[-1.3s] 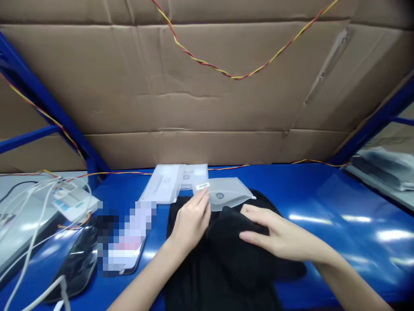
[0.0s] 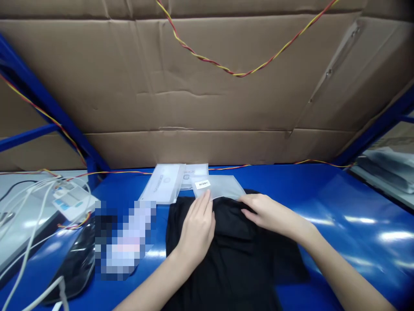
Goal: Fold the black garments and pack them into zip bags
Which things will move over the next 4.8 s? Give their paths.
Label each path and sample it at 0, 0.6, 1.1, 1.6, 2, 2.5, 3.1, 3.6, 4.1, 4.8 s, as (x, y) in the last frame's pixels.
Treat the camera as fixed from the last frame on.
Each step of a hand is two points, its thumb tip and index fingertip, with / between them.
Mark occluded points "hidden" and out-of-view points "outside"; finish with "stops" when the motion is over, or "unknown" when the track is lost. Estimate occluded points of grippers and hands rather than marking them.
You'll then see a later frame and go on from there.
frosted zip bag with barcode sticker: (219, 187) (207, 185) (215, 183) (224, 195) (224, 194) (218, 192) (211, 196) (214, 200) (217, 202) (218, 202)
black garment: (232, 218) (226, 212) (226, 210) (231, 215) (229, 212) (227, 208) (218, 203) stops
left hand: (212, 213)/(216, 196) (208, 207)/(219, 196) (203, 207)/(215, 202) (227, 243)/(226, 212) (219, 225)/(223, 208) (213, 212)/(224, 202) (204, 211)/(213, 214) (205, 212)/(215, 214) (211, 220)/(218, 222) (198, 211)/(202, 193)
right hand: (244, 208)/(238, 209) (235, 196)/(232, 194) (242, 192)/(246, 199) (248, 208)/(246, 212) (250, 253)/(229, 212) (246, 207)/(237, 204) (243, 217)/(230, 202) (242, 206)/(241, 211) (247, 209)/(240, 205) (234, 221)/(235, 202)

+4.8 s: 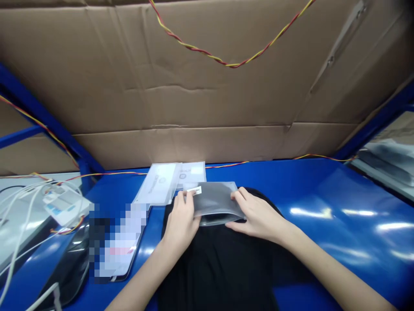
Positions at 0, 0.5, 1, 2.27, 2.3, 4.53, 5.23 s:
frosted zip bag with barcode sticker: (213, 202) (212, 201) (208, 193) (217, 198) (217, 197) (272, 184) (272, 184)
black garment: (223, 263) (223, 263) (223, 263) (223, 263) (223, 263) (225, 284) (231, 270)
left hand: (193, 212)/(197, 193) (190, 216)/(181, 229) (216, 217)/(216, 204) (189, 196)/(190, 190) (187, 195)/(188, 188) (172, 293)/(183, 276) (189, 266)/(189, 239)
right hand: (230, 221)/(231, 202) (239, 213)/(235, 203) (235, 211)/(224, 210) (248, 199)/(234, 192) (251, 197)/(235, 189) (253, 291)/(236, 274) (279, 230)/(283, 235)

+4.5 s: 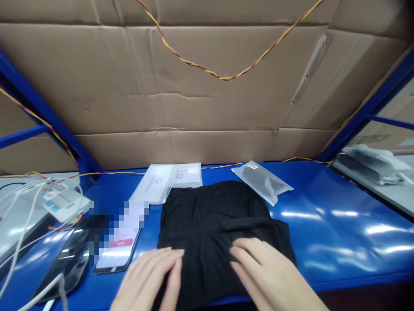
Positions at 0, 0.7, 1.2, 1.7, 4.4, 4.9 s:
frosted zip bag with logo: (154, 183) (154, 183) (154, 183) (154, 183) (212, 190) (215, 188)
black garment: (217, 257) (223, 254) (217, 257) (214, 251) (212, 218) (215, 217)
left hand: (171, 272)/(181, 256) (186, 255)/(186, 231) (197, 251)/(189, 228) (192, 253)/(189, 233) (198, 218)/(210, 203) (207, 212)/(204, 211)
right hand: (242, 268)/(227, 255) (266, 221)/(270, 226) (233, 221)/(229, 225) (232, 232)/(231, 233) (222, 210)/(222, 213) (217, 211)/(217, 208)

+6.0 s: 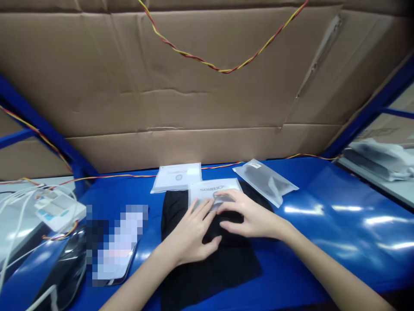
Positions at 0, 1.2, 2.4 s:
frosted zip bag with logo: (215, 192) (213, 190) (212, 207)
black garment: (221, 221) (216, 212) (203, 223)
left hand: (218, 237)/(222, 208) (208, 224)/(212, 202) (189, 217)/(177, 241)
right hand: (226, 226)/(220, 214) (223, 223)/(219, 195) (209, 235)/(207, 228)

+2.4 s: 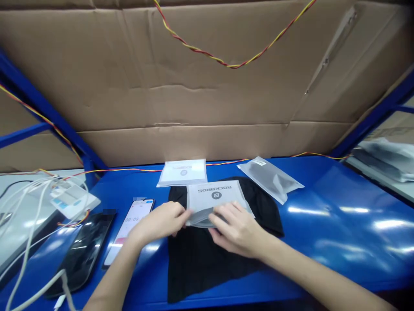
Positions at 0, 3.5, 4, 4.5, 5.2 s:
left hand: (194, 210)/(182, 232) (196, 217)/(192, 229) (195, 218)/(191, 229) (195, 217)/(191, 228) (191, 206)/(186, 218)

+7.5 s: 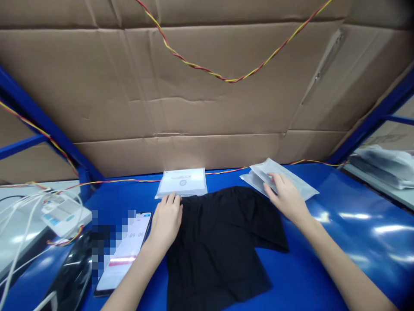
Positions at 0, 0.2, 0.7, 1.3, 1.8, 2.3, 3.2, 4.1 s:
black garment: (221, 242) (221, 241) (216, 240) (225, 260) (222, 266) (228, 262) (223, 276) (229, 266)
left hand: (180, 204)/(182, 201) (176, 204)/(180, 200) (164, 208)/(172, 202) (149, 277)/(153, 279) (188, 259)/(193, 236) (179, 259)/(182, 241) (186, 262)/(191, 249) (208, 300)/(203, 248)
right hand: (266, 184)/(266, 176) (253, 192)/(245, 185) (248, 195)/(244, 195) (304, 276)/(297, 265) (216, 263)/(206, 239) (281, 234)/(273, 220) (246, 242)/(246, 233) (238, 299)/(230, 296)

